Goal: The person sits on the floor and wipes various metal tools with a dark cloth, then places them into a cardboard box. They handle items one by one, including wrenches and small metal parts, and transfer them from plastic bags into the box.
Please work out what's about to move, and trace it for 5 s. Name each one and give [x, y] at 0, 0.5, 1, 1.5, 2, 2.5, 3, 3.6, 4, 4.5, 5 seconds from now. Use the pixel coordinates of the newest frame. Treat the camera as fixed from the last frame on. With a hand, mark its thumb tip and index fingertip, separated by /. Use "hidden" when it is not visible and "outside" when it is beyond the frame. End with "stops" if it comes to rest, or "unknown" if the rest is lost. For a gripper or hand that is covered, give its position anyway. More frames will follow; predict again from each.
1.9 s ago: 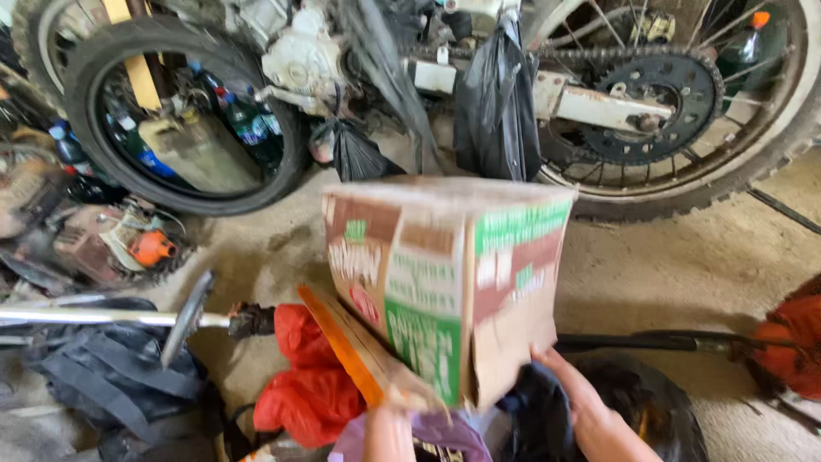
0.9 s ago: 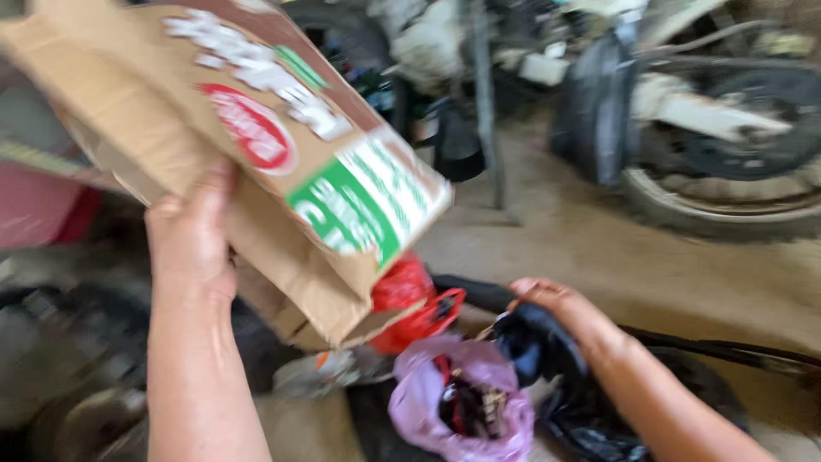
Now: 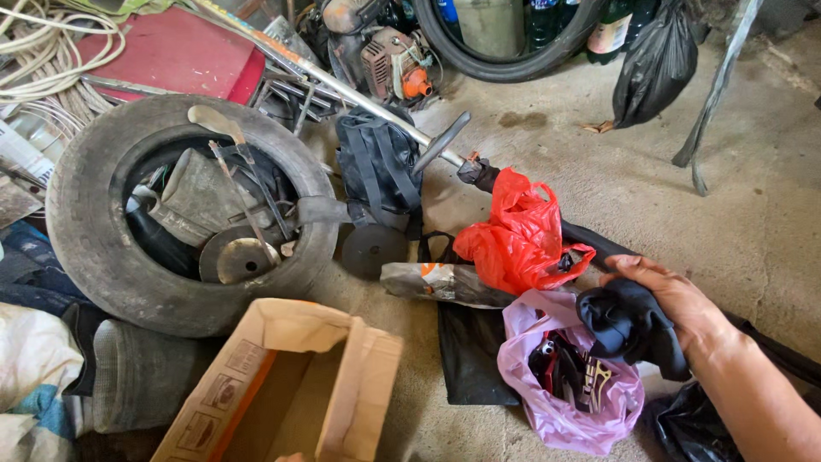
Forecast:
large printed cardboard box: [310, 315] [336, 332] stops
dark navy cloth: [629, 325] [623, 306] [726, 347] [720, 373] [707, 384] [699, 368] [698, 368] [681, 379] [688, 374] [670, 390] [682, 388]
handful of small metal bolts: hidden hidden [579, 285] [600, 322] [620, 358] hidden hidden [598, 342] [590, 339] [518, 331] hidden
purple plastic bag of parts: [568, 372] [568, 372] [568, 372] [568, 372] [568, 372] [568, 372] [568, 372] [568, 372] [568, 372] [568, 372] [552, 335]
right hand: [622, 263]/[611, 262] [647, 241]/[628, 242] [782, 326]/[784, 313] [640, 354]/[640, 337] [736, 341]/[731, 335] [656, 343]/[660, 347] [652, 354]/[659, 346] [688, 343]/[696, 343] [632, 365]/[639, 363] [675, 359]/[672, 356] [596, 394]/[604, 361]

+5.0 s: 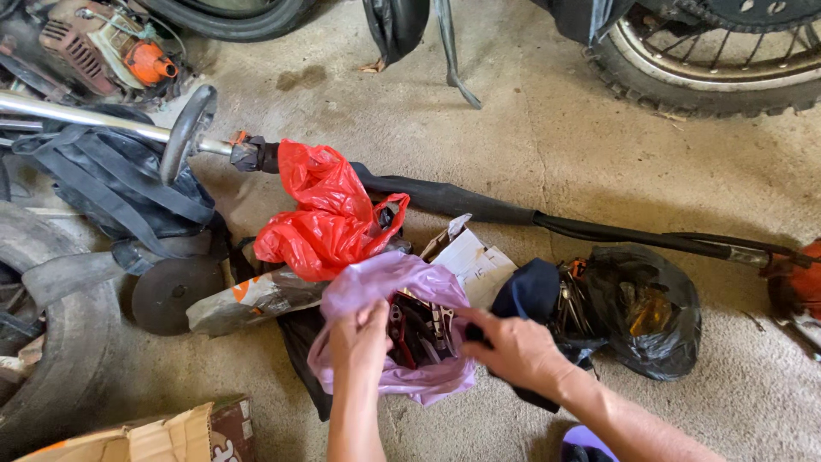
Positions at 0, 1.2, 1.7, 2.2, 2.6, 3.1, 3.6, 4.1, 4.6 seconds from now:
dark navy cloth: [529, 308] [526, 316] [525, 324] [525, 316] [535, 329] [527, 323] [525, 315] [534, 328] [533, 378]
purple plastic bag of parts: [398, 329] [407, 399] [419, 419] [446, 452] [471, 461] outside outside outside [404, 418]
left hand: [382, 303]/[376, 313] [304, 263]/[315, 259] [309, 299]/[313, 297] [323, 308]/[324, 320] [399, 333]/[380, 271] [323, 274]/[325, 272] [252, 300]/[264, 302] [278, 311]/[275, 310] [324, 369]/[316, 351]
right hand: [466, 351]/[464, 313] [521, 410]/[517, 395] [516, 427]/[523, 417] [535, 407]/[530, 397] [520, 456]/[485, 394] [521, 404]/[523, 398] [510, 383]/[510, 378] [525, 370]/[523, 340] [467, 318]/[479, 302]

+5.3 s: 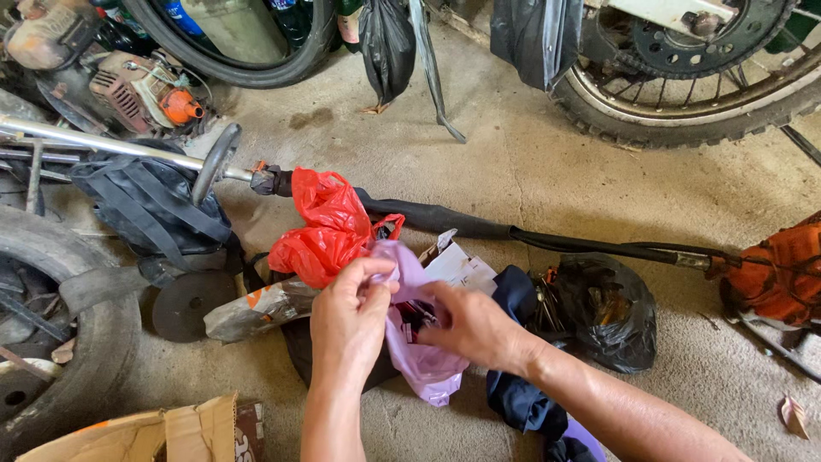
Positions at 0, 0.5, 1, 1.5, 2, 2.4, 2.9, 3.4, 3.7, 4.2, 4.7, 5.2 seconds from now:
purple plastic bag of parts: [417, 327] [400, 324] [422, 331] [427, 322] [425, 328] [426, 327] [423, 331] [426, 332] [427, 331] [424, 327] stops
left hand: [383, 282]/[390, 267] [309, 287]/[309, 286] [392, 261]/[404, 253] [379, 292]/[397, 287] [443, 325]/[450, 321] [427, 280]/[436, 308] [418, 294]/[420, 283] [421, 295]/[426, 287] [429, 295]/[434, 283] [409, 322]/[417, 324] [386, 332]/[394, 335] [433, 328]/[420, 294]
right hand: [424, 335]/[422, 293] [451, 270]/[449, 266] [426, 307]/[422, 301] [465, 260]/[459, 261] [432, 289]/[419, 286] [449, 277]/[437, 265] [442, 310]/[432, 301] [426, 295]/[405, 283] [436, 294]/[430, 293] [460, 286]/[461, 285] [475, 276]/[477, 275] [431, 270]/[430, 271]

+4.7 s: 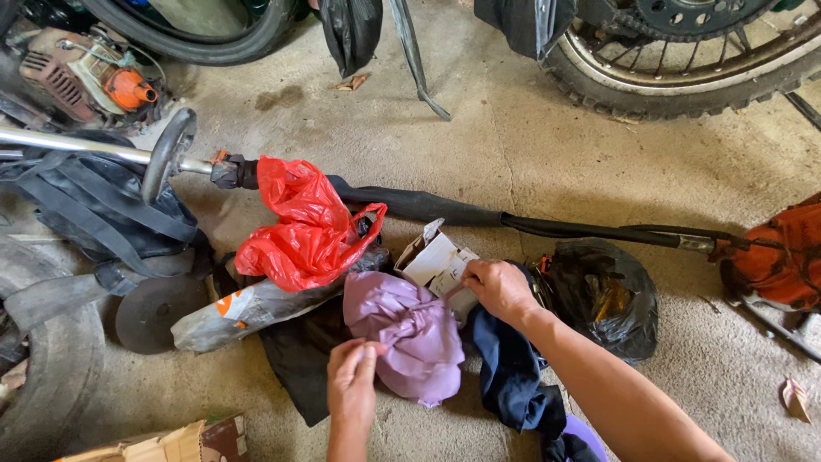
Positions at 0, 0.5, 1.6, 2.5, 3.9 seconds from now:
purple plastic bag of parts: [405, 336] [408, 339] [420, 336] [395, 323] outside
left hand: [372, 346]/[381, 348] [422, 342]/[406, 305] [421, 327]/[429, 290] [373, 296]/[373, 303] outside
right hand: [466, 280]/[467, 278] [417, 284]/[416, 284] [439, 318]/[426, 310] [471, 249]/[464, 244] [183, 401]/[182, 398]

